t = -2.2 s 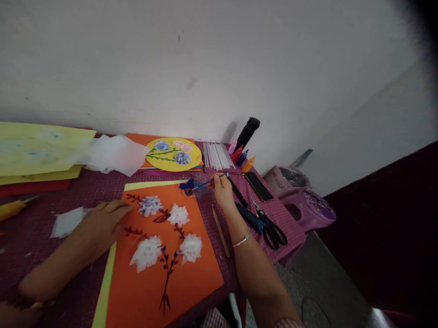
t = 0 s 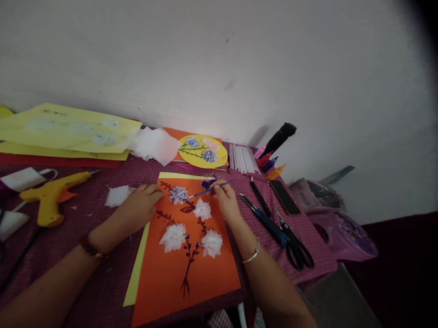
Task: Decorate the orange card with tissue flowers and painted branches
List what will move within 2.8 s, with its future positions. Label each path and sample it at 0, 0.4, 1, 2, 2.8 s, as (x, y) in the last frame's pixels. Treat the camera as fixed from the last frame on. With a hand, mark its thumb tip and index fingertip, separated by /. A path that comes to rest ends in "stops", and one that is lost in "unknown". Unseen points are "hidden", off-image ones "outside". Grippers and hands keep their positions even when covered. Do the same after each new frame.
thin blue paintbrush: (209, 190) (226, 181) (233, 183) (240, 183) (234, 180)
right hand: (215, 185)/(212, 187) (234, 178)/(231, 180) (237, 179)/(233, 181) (242, 178)/(238, 180) (242, 176)/(239, 179)

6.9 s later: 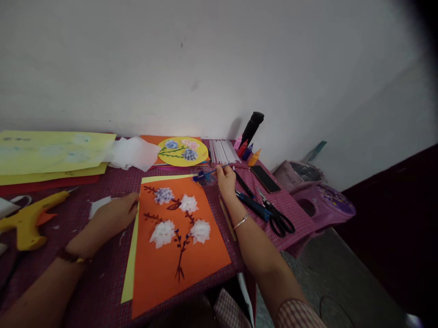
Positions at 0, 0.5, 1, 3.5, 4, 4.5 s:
thin blue paintbrush: (214, 170) (216, 172) (202, 184) (204, 187) (206, 183) (210, 180)
right hand: (218, 165)/(216, 170) (224, 163)/(220, 169) (207, 172)/(204, 180) (204, 173)/(206, 182) (206, 172)/(206, 181) (210, 169)/(209, 178)

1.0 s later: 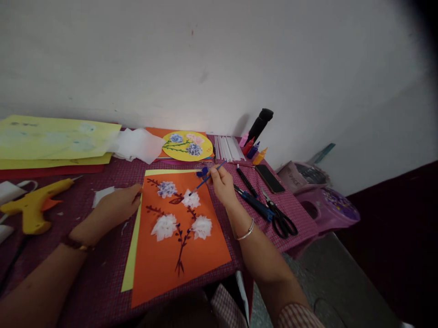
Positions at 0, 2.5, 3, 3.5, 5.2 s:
thin blue paintbrush: (206, 179) (208, 183) (210, 179) (215, 176) (210, 182)

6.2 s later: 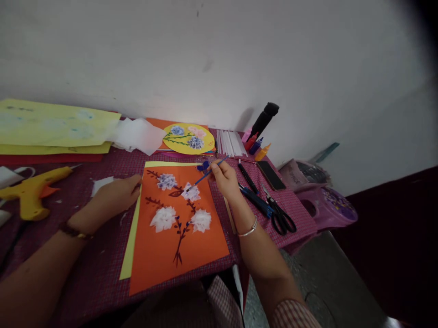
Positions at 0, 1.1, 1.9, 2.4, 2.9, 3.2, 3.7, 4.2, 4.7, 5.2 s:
thin blue paintbrush: (206, 176) (216, 167) (209, 172) (218, 164) (207, 178) (201, 181) (205, 178) (213, 173) (217, 169) (224, 162)
right hand: (212, 162)/(209, 170) (221, 158)/(218, 164) (211, 164)/(208, 169) (227, 155)/(217, 162) (211, 167)/(210, 174) (202, 172)/(203, 178) (206, 169)/(207, 175) (216, 162)/(216, 169) (223, 159)/(220, 165) (231, 159)/(226, 160)

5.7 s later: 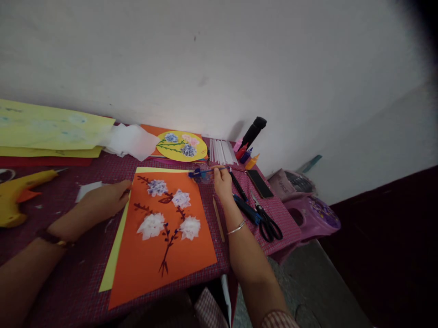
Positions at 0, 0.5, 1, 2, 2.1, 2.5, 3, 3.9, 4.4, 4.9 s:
thin blue paintbrush: (211, 169) (209, 176) (200, 180) (197, 185) (196, 187) (197, 187) (200, 185) (214, 170) (214, 170) (209, 170)
right hand: (215, 168)/(211, 169) (215, 166)/(212, 172) (205, 171)/(203, 176) (199, 175)/(198, 183) (197, 177)/(197, 183) (196, 180)/(197, 186) (202, 175)/(201, 182) (222, 165)/(218, 168) (221, 166)/(218, 168) (212, 169)/(209, 170)

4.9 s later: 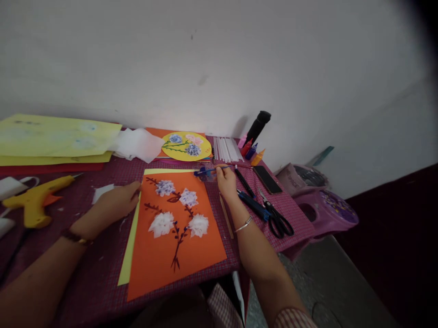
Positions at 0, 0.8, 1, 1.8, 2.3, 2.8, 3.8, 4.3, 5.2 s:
thin blue paintbrush: (215, 169) (196, 188) (184, 200) (184, 200) (188, 196) (184, 196) (181, 203) stops
right hand: (218, 167)/(215, 169) (197, 182)/(196, 189) (189, 191)/(186, 197) (187, 193)/(184, 200) (192, 188)/(189, 195) (187, 190)/(184, 196) (181, 196)/(181, 203) (182, 193)/(184, 200) (185, 191)/(185, 198)

